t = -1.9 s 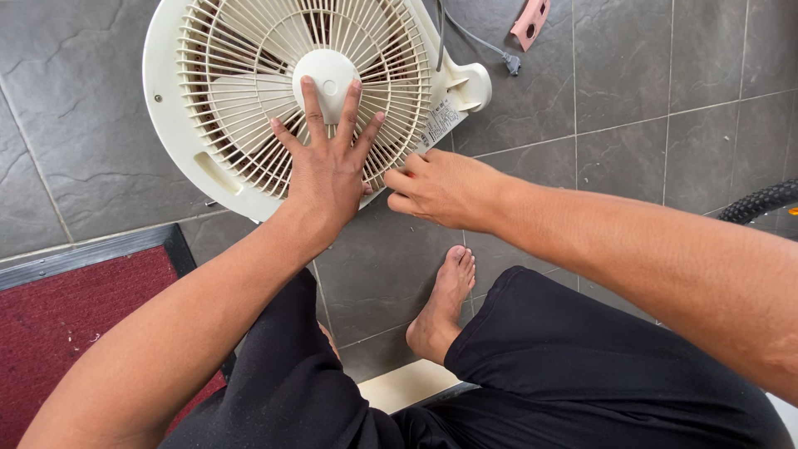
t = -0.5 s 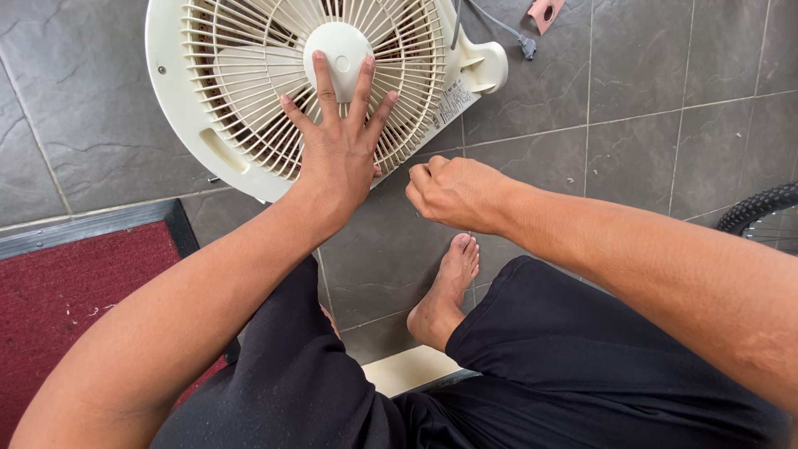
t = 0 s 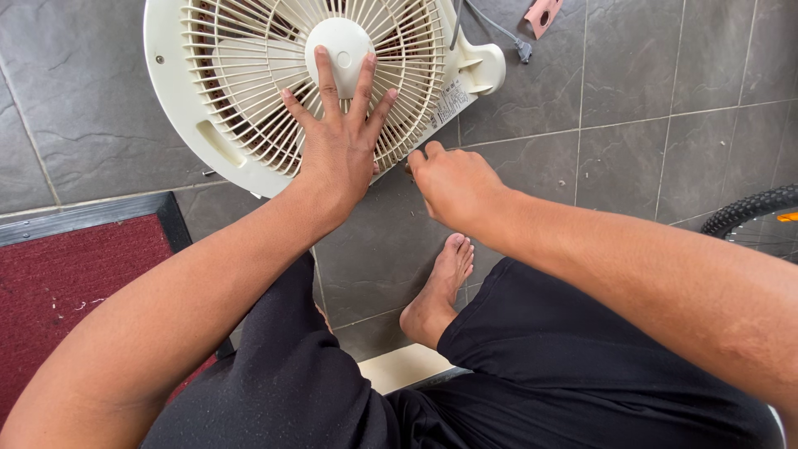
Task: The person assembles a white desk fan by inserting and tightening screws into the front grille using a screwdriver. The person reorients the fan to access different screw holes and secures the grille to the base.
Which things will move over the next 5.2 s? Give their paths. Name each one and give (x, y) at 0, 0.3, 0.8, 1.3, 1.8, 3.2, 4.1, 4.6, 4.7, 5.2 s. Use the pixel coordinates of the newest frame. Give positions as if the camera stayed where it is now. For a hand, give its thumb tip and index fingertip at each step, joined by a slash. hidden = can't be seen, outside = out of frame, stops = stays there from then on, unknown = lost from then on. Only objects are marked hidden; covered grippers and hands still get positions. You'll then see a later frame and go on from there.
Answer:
screwdriver with orange-red handle: (410, 166) (415, 162) (422, 156) (419, 165) (413, 171) (408, 212) (359, 226) (379, 203) stops
left hand: (370, 166)/(391, 93) (373, 171)/(388, 95) (376, 169)/(390, 92) (376, 169)/(390, 91) (366, 155)/(394, 91) (357, 165)/(363, 100) (254, 231)/(246, 231) (346, 203)/(346, 206) (349, 171)/(351, 154) (348, 138)/(357, 87)
right hand: (433, 190)/(426, 166) (405, 161)/(408, 154) (445, 193)/(435, 182) (447, 190)/(426, 170) (439, 195)/(424, 176) (421, 229)/(422, 204) (362, 238)/(357, 219) (367, 205)/(362, 190) (393, 171)/(383, 150) (459, 84)/(465, 78)

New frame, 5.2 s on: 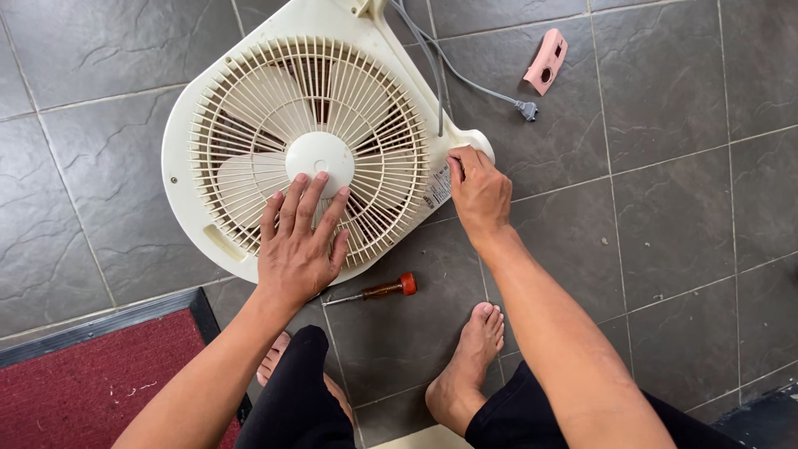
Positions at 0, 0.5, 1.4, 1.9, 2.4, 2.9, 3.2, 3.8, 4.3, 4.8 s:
screwdriver with orange-red handle: (374, 292) (374, 292) (374, 292) (374, 292) (374, 292) (374, 292) (380, 281) (525, 198) (535, 158) (511, 141)
left hand: (341, 230)/(341, 189) (347, 227)/(347, 186) (355, 225)/(355, 184) (355, 222)/(354, 181) (353, 219)/(355, 178) (345, 218)/(351, 177) (345, 216)/(352, 175) (352, 210)/(357, 171) (417, 199)/(425, 146) (423, 209)/(433, 153)
right hand: (450, 159)/(454, 153) (451, 152)/(459, 149) (456, 136)/(460, 135) (453, 135)/(457, 128) (447, 158)/(457, 134) (432, 201)/(440, 185) (406, 299)/(391, 274) (525, 212)/(519, 193) (525, 176)/(528, 156) (514, 163)/(511, 142)

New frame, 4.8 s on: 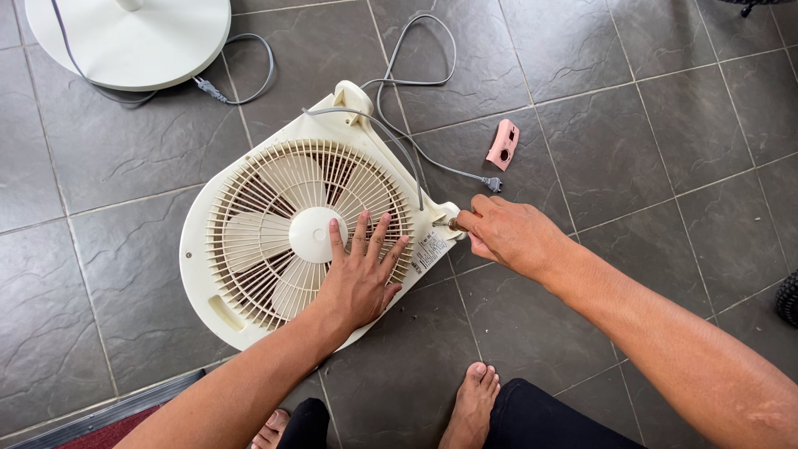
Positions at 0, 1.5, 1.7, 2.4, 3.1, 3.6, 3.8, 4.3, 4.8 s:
screwdriver with orange-red handle: (454, 223) (442, 220) (451, 221) (459, 219) (471, 196) (475, 213) (472, 219) (471, 220) hidden
left hand: (401, 287)/(405, 238) (401, 287)/(405, 238) (399, 286)/(404, 237) (403, 270)/(403, 227) (471, 205)/(453, 191) (464, 227)/(452, 211) (457, 222)/(461, 208) (457, 219)/(450, 202) (466, 213)/(444, 202)
right hand: (471, 240)/(466, 223) (475, 234)/(456, 218) (455, 223)/(469, 201) (446, 206)/(466, 192) (478, 182)/(446, 166) (451, 228)/(438, 182) (444, 225)/(439, 205) (445, 222)/(444, 206) (440, 218)/(439, 208)

